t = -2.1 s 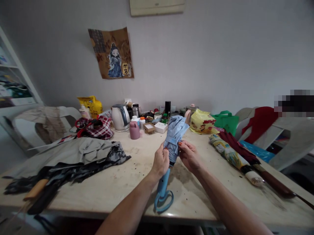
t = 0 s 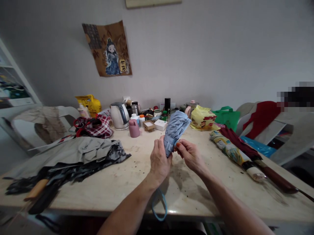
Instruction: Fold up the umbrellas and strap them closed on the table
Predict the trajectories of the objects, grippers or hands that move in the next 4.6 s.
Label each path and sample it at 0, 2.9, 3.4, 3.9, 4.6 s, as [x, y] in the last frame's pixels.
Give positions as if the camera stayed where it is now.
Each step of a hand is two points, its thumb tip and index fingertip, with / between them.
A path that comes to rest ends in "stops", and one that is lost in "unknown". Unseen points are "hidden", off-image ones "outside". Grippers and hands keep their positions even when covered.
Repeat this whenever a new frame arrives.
light blue folding umbrella: [171, 144] [225, 171] stops
grey umbrella with black lining and wooden handle: [69, 154] [63, 157] [39, 152] [123, 156] [153, 156]
left hand: [167, 152]/[166, 136] [44, 185]/[42, 185] outside [121, 98]/[119, 98] [133, 97]/[133, 94]

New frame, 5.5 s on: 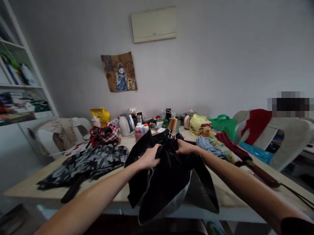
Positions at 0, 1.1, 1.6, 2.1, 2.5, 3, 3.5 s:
grey umbrella with black lining and wooden handle: [168, 168] [166, 172] [165, 173] [164, 173] [167, 175] [186, 86] [211, 83]
right hand: [175, 154]/[167, 141] [244, 159]/[227, 143] [190, 151]/[187, 127] [217, 139]/[209, 134] [163, 137]/[162, 125] [179, 102]/[181, 101] [184, 110]/[180, 109]

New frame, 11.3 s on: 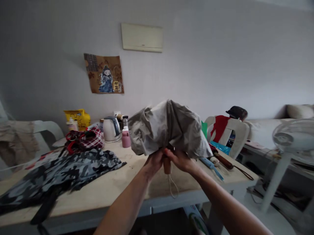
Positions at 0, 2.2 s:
grey umbrella with black lining and wooden handle: [168, 131] [155, 131]
left hand: [169, 148]/[166, 148] [162, 148]/[159, 146]
right hand: [164, 154]/[164, 149] [190, 147]/[190, 152]

